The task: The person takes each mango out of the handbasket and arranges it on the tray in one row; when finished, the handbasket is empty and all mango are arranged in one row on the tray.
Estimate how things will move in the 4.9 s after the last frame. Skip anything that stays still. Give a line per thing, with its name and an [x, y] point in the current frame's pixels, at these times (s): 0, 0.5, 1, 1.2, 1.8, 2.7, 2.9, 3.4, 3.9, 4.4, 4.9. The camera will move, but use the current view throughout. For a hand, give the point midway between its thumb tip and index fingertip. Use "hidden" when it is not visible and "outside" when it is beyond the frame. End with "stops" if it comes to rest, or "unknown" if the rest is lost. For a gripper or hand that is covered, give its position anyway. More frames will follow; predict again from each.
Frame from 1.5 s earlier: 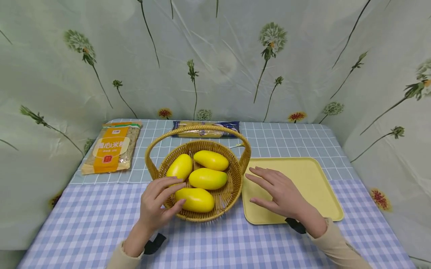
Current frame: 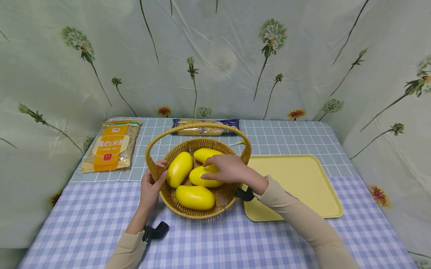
yellow mango: [207, 176] [207, 177] [206, 179] [206, 181] [207, 181] [208, 180] [208, 179] [209, 175] [218, 176] [239, 180] [261, 179]
right hand: [200, 173] [199, 174] [197, 176] [196, 177] [196, 179] [198, 179] [199, 177] [200, 172] [213, 174] [237, 177] [261, 175]

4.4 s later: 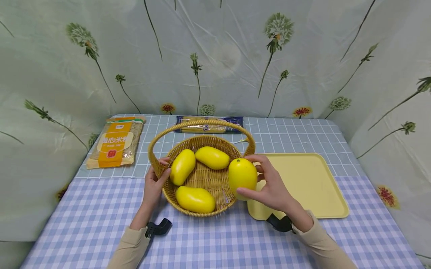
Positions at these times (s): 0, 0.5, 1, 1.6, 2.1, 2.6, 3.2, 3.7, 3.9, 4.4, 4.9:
yellow mango: [242, 179] [265, 178] [267, 178] [265, 182] stops
right hand: [240, 175] [265, 174] [266, 170] [262, 174] [260, 175] [260, 175] [262, 174] [267, 173] [266, 173] [251, 178] [225, 180]

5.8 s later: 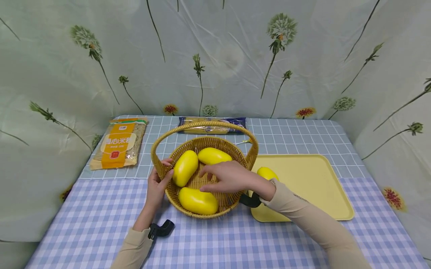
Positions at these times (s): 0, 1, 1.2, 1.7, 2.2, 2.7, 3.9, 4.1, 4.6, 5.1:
yellow mango: [198, 201] [198, 201] [198, 201] [197, 199] [200, 194] [201, 194] [203, 191] [204, 188] [208, 183] [213, 176]
right hand: [197, 185] [191, 196] [190, 197] [188, 195] [191, 192] [192, 192] [193, 190] [194, 187] [198, 181] [207, 175]

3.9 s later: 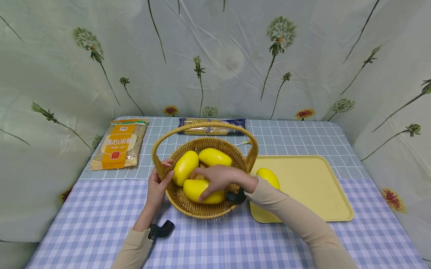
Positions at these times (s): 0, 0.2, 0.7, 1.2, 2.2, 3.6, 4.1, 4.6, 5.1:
yellow mango: [203, 191] [204, 188] [208, 183] [213, 177] [245, 174] [292, 169] [291, 178] [290, 182] [289, 183]
right hand: [193, 191] [194, 188] [198, 181] [207, 175] [246, 172] [295, 163] [292, 170] [291, 175] [290, 176]

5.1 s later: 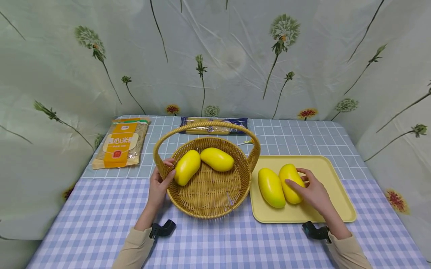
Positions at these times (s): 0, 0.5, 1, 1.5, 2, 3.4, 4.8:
right hand: [292, 176] [293, 178] [297, 179] [297, 174] [274, 172] [204, 162] [206, 158]

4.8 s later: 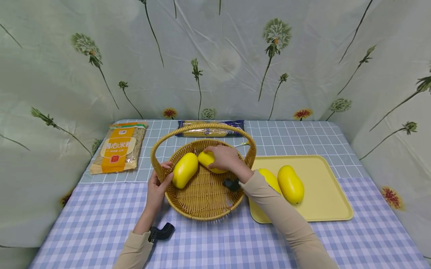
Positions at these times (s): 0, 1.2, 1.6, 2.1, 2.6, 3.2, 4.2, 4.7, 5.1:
yellow mango: [214, 161] [215, 164] [216, 168] [217, 172] [215, 171] [213, 171] [222, 175] [242, 180] [262, 177]
right hand: [203, 159] [205, 161] [206, 165] [206, 169] [206, 169] [203, 168] [216, 176] [239, 180] [261, 177]

